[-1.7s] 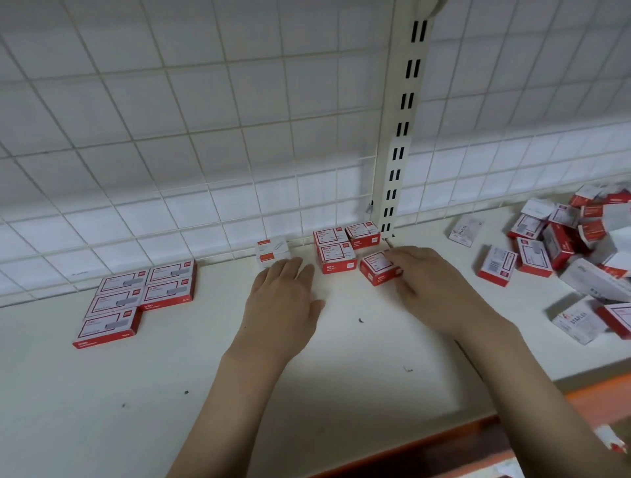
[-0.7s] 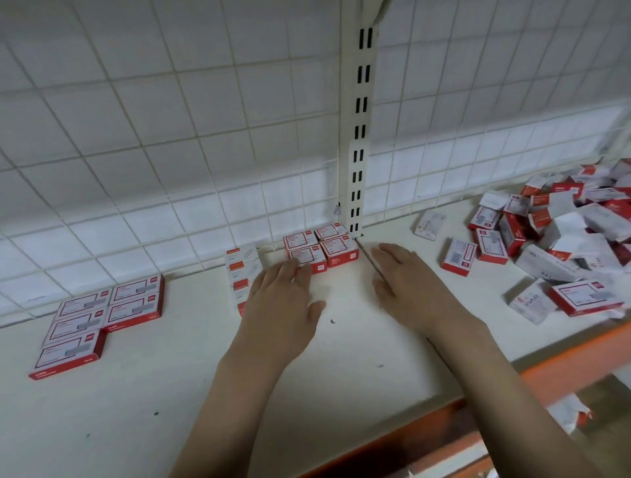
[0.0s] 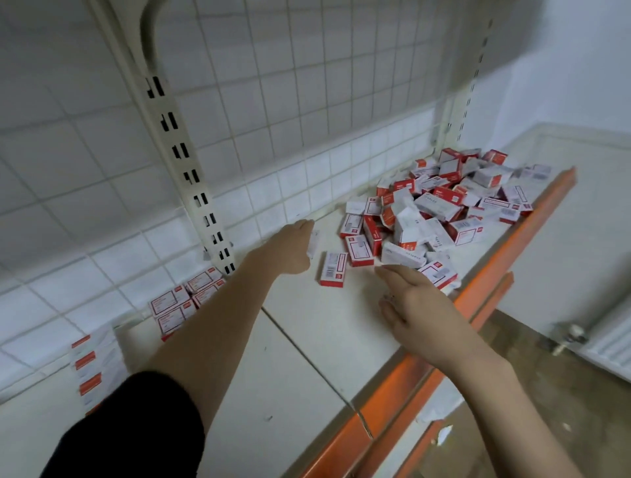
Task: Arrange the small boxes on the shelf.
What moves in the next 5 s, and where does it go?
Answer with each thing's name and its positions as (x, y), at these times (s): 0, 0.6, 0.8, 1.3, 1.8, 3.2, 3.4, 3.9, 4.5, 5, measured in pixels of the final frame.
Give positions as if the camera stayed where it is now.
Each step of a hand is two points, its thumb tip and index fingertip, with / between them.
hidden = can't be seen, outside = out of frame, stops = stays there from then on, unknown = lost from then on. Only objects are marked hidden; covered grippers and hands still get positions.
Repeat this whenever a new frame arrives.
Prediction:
white staples box: (313, 243) (305, 247) (293, 261) (267, 314) (268, 342) outside outside outside outside outside
flat red and white box: (333, 269) (333, 269) (333, 269) (332, 269) (318, 295) outside outside outside outside outside
left hand: (300, 253)/(309, 229) (310, 265)/(303, 227) (303, 278)/(290, 232) (287, 315)/(252, 272) (302, 344)/(260, 296) outside outside outside outside outside
right hand: (384, 302)/(377, 266) (376, 288)/(365, 255) (345, 277)/(340, 249) (322, 284)/(327, 264) (305, 316)/(297, 252) outside outside outside outside outside

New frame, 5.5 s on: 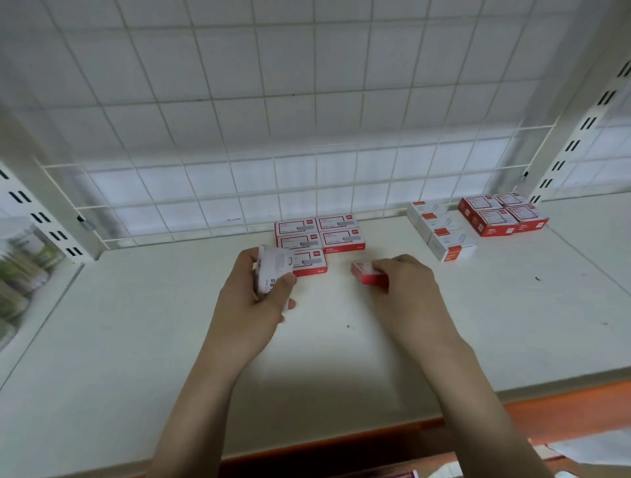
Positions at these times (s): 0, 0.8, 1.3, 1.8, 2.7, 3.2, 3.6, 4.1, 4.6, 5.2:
white staples box: (273, 270) (259, 269) (250, 280) (249, 285) (239, 246) (239, 237) stops
flat red and white box: (370, 273) (355, 275) (347, 257) stops
left hand: (287, 272)/(281, 255) (271, 270)/(264, 255) (269, 296)/(247, 270) (245, 301)/(233, 257) (261, 268)/(246, 238) (263, 257)/(247, 228) (264, 253)/(254, 226) (489, 289)/(469, 255) outside/(626, 271) outside
right hand: (376, 277)/(369, 271) (353, 288)/(351, 276) (335, 276)/(339, 247) (326, 277)/(328, 241) (308, 271)/(310, 241) (313, 271)/(320, 242) (339, 279)/(345, 244) (542, 296)/(550, 260) outside outside

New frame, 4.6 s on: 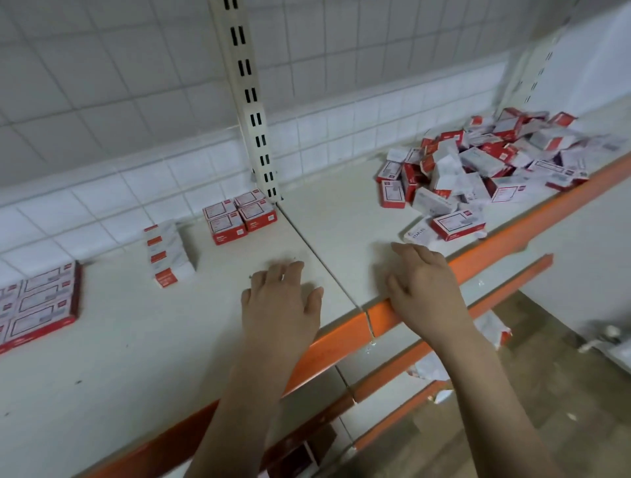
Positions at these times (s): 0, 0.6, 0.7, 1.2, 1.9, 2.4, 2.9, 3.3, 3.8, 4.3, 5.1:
white staples box: (421, 234) (421, 234) (421, 234) (421, 234) (429, 230) (381, 247) (327, 279) (286, 301) (146, 343) (13, 411) outside
flat red and white box: (457, 224) (457, 224) (454, 226) (448, 227) (511, 232) (448, 232) (385, 252) (349, 263) (249, 293) (139, 350) (130, 346)
left hand: (316, 279)/(300, 252) (366, 250)/(358, 234) (377, 246)/(366, 228) (397, 251)/(374, 238) (441, 232)/(410, 222) (388, 259)/(370, 230) (336, 293)/(316, 263) (295, 313)/(273, 283) (165, 353)/(138, 320) (27, 421)/(5, 379) outside
right hand: (394, 277)/(396, 248) (451, 256)/(464, 224) (446, 244)/(472, 211) (435, 232)/(461, 194) (494, 248)/(516, 217) (451, 251)/(449, 211) (389, 270)/(381, 236) (359, 278)/(342, 253) (235, 322)/(243, 289) (115, 384)/(119, 339) (114, 371)/(113, 333)

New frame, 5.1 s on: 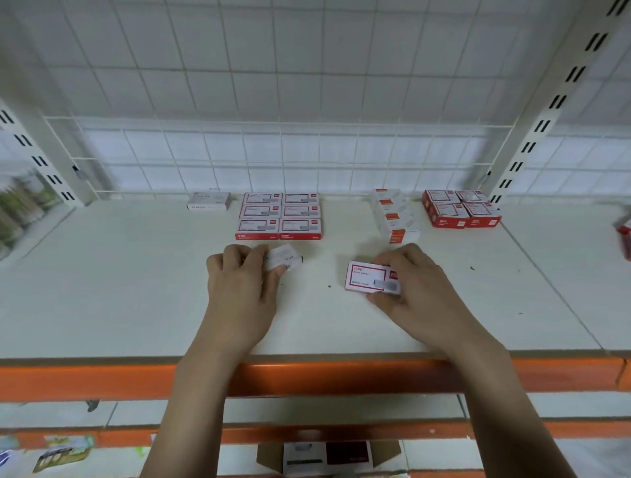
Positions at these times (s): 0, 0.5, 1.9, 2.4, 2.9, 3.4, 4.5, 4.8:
white staples box: (282, 258) (162, 244) (136, 212) (148, 198) (138, 193) (138, 193) hidden hidden
flat red and white box: (374, 278) (275, 264) (256, 246) stops
left hand: (282, 264)/(268, 253) (169, 252)/(170, 233) (154, 220)/(154, 212) (159, 209)/(167, 199) (184, 214)/(182, 195) (200, 215)/(193, 197) (524, 308)/(501, 273) (528, 297)/(505, 262)
right hand: (367, 291)/(371, 262) (263, 275)/(260, 249) (233, 258)/(236, 234) (235, 244)/(235, 218) (228, 237)/(227, 211) (232, 234)/(231, 209) (572, 311)/(561, 280) (602, 313)/(588, 284)

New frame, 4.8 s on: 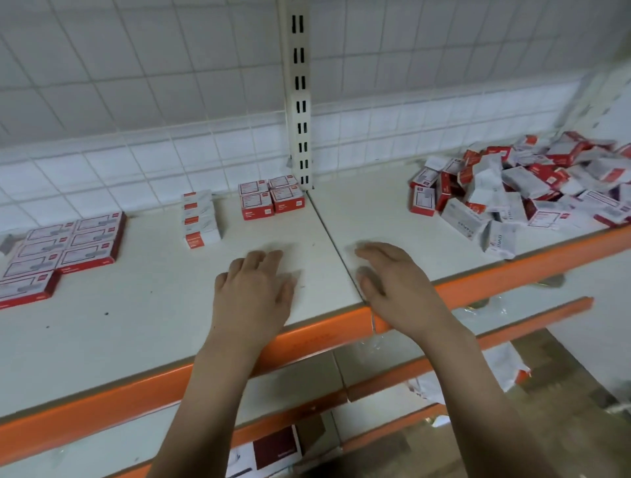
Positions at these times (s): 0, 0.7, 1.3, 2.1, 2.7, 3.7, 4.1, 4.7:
white staples box: (464, 219) (464, 219) (469, 215) (441, 214) (367, 239) (168, 261) (166, 253) outside
white staples box: (501, 239) (501, 239) (501, 239) (499, 240) (435, 236) (281, 251) (256, 243) (80, 268)
left hand: (291, 273)/(278, 244) (450, 236)/(423, 209) (499, 218)/(458, 203) (426, 220)/(430, 188) (378, 255)/(361, 216) (174, 264)/(169, 245) (169, 263)/(158, 246) outside
right hand: (359, 270)/(353, 245) (521, 245)/(508, 226) (559, 243)/(542, 226) (509, 248)/(482, 222) (437, 246)/(420, 217) (271, 264)/(264, 232) (246, 253)/(238, 226) (57, 280)/(51, 245)

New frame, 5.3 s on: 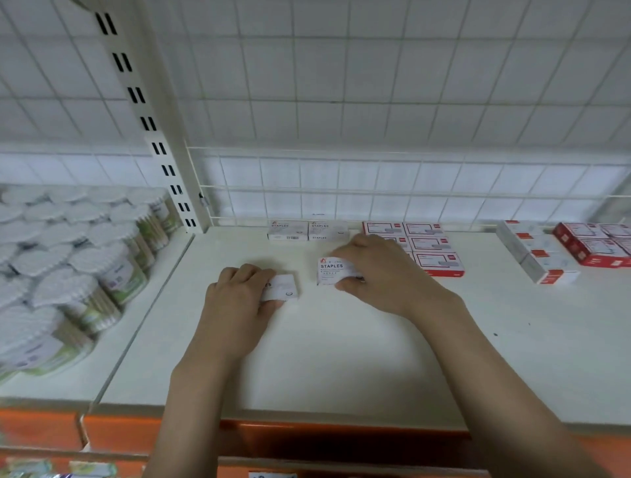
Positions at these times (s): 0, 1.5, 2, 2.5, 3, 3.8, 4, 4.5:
white staples box: (279, 287) (286, 244) (287, 239) (317, 247) hidden hidden hidden hidden
white staples box: (338, 270) (325, 247) (327, 243) (328, 244) (328, 244) hidden hidden hidden
left hand: (275, 309)/(270, 286) (297, 260)/(292, 235) (297, 258)/(295, 233) (433, 295)/(428, 267) outside outside outside outside
right hand: (335, 277)/(327, 251) (330, 268)/(323, 239) (330, 268)/(325, 238) (491, 299)/(482, 263) outside outside outside outside

